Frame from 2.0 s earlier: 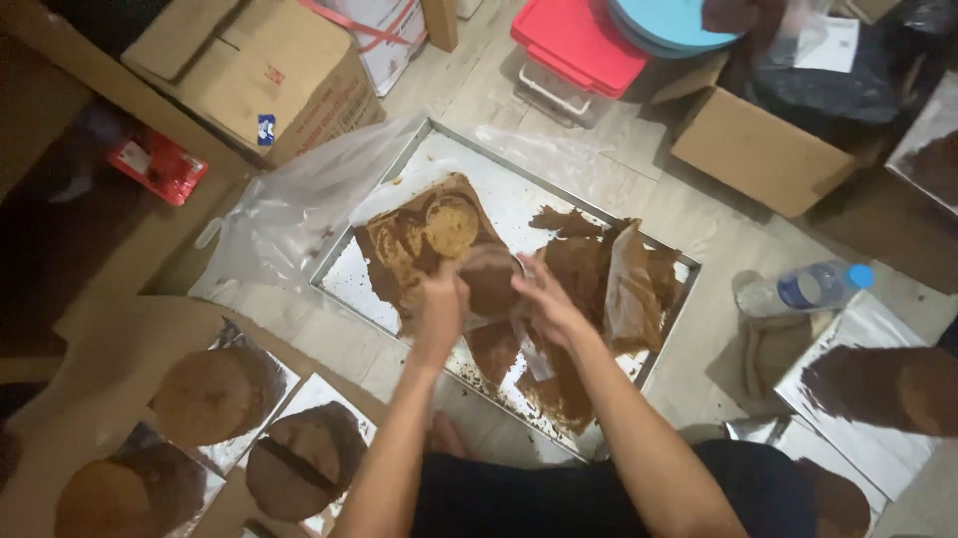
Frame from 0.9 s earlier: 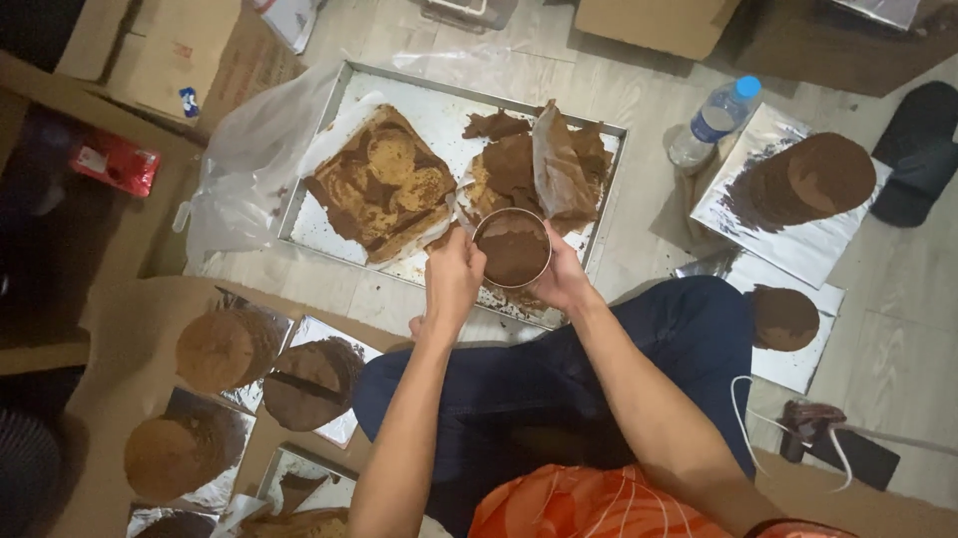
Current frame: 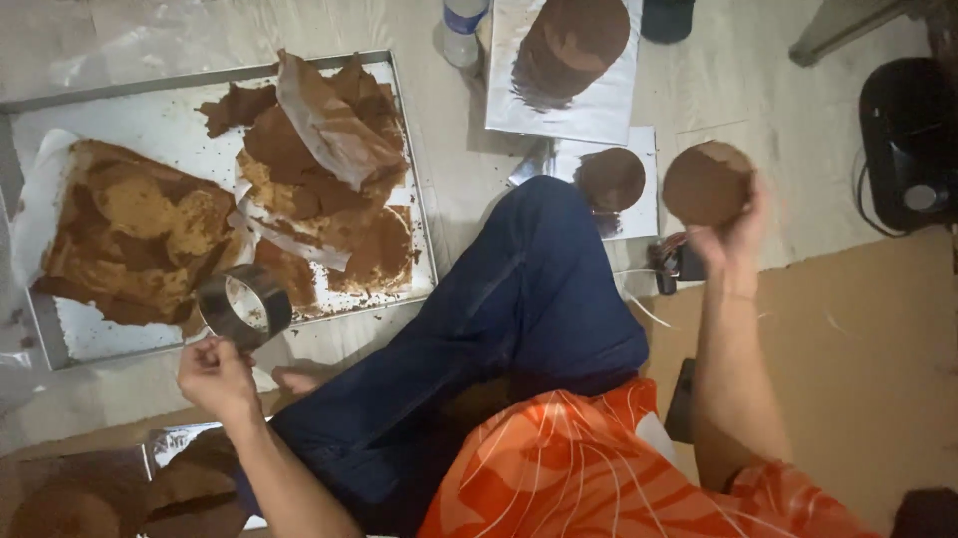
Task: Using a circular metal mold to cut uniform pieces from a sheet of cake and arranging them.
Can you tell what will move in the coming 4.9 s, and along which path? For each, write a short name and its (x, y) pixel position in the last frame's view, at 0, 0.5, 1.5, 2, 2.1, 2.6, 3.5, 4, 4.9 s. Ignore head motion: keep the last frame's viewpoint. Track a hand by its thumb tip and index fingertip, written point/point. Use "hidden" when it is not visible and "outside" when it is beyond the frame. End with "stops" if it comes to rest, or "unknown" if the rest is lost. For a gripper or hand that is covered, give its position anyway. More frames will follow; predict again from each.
small metal ring mold: (244, 306) (250, 312) (250, 313) (245, 299) (216, 293) (91, 296) (98, 285) (111, 284) (222, 275)
round chocolate cake slice: (708, 184) (634, 179) (619, 171) (584, 179) stops
left hand: (221, 345)/(221, 342) (222, 350)/(220, 350) (219, 355)/(216, 352) (205, 354)/(203, 350) (169, 356)/(164, 355) outside outside outside (164, 273)/(142, 279)
right hand: (756, 178)/(728, 163) (675, 158)/(656, 158) (599, 172)/(658, 150) (620, 179)/(668, 152) (613, 194)/(636, 162) (288, 247)/(276, 229) unknown

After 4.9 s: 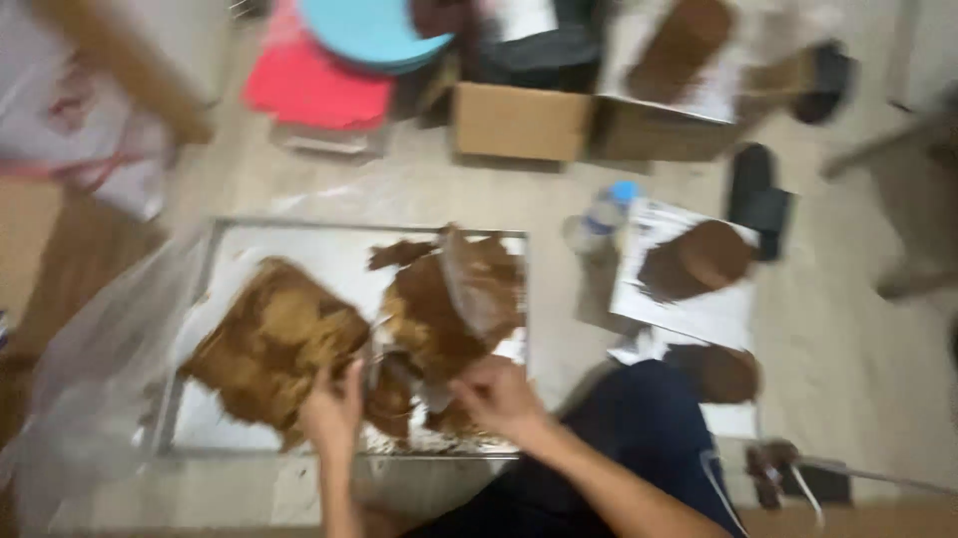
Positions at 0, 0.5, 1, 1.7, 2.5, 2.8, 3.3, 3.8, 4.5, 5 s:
small metal ring mold: (397, 383) (416, 349) (393, 332) stops
right hand: (451, 397)/(448, 395) (478, 394)/(473, 364) (467, 421)/(471, 355) outside/(441, 502) (449, 477)/(423, 435) (489, 445)/(465, 412) outside/(431, 531) outside (503, 460)/(484, 419) (501, 466)/(486, 426)

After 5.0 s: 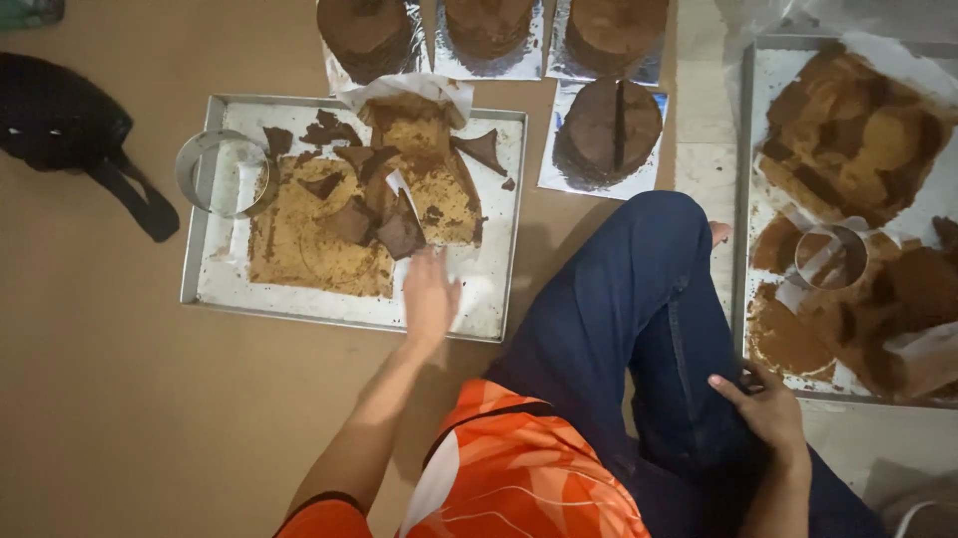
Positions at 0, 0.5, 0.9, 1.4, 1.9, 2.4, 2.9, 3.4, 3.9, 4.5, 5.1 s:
dark angular cake scrap: (400, 233) (400, 233) (441, 229) (452, 225) (456, 223) (456, 223) (456, 223) hidden hidden hidden hidden
small brown cake scrap: (352, 221) (352, 221) (352, 221) (352, 221) (348, 219) (462, 145) hidden hidden hidden hidden hidden
left hand: (453, 282)/(443, 246) (408, 257)/(390, 189) (450, 258)/(421, 186) (451, 239)/(405, 182) (362, 234)/(311, 206) (470, 181)/(438, 128) (886, 407)/(912, 354) outside outside (794, 384)/(812, 374) (786, 387)/(806, 377)
right hand: (716, 380)/(741, 366) (740, 369)/(748, 361) (739, 376)/(748, 365) (736, 380)/(745, 370) (732, 388)/(742, 379) (773, 408)/(780, 402) (852, 461)/(867, 407) outside (920, 522)/outside outside outside

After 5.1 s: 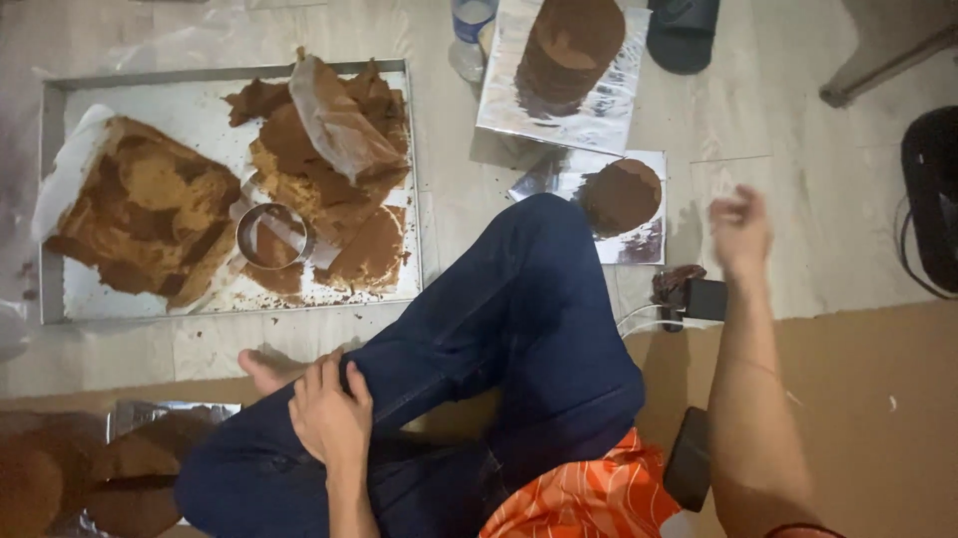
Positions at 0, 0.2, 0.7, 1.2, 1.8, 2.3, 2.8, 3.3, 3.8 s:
round chocolate cake slice: (629, 193) (629, 193) (629, 193) (682, 175) hidden hidden outside (714, 109) (695, 122)
chocolate cake stack on foil board: (618, 203) (618, 203) (622, 204) (656, 193) outside outside (870, 16) (693, 134) (638, 134)
left hand: (351, 369)/(338, 351) (351, 366)/(340, 348) (353, 360)/(341, 345) (347, 358)/(335, 344) (340, 339)/(326, 325) (334, 344)/(322, 332) (345, 339)/(334, 325) (352, 341)/(340, 326) (357, 340)/(347, 328)
right hand: (708, 214)/(736, 189) (664, 255)/(694, 239) (664, 251)/(664, 247) (701, 245)/(697, 239) outside outside (888, 130)/(908, 93) (733, 192)/(745, 174) (715, 195)/(733, 172)

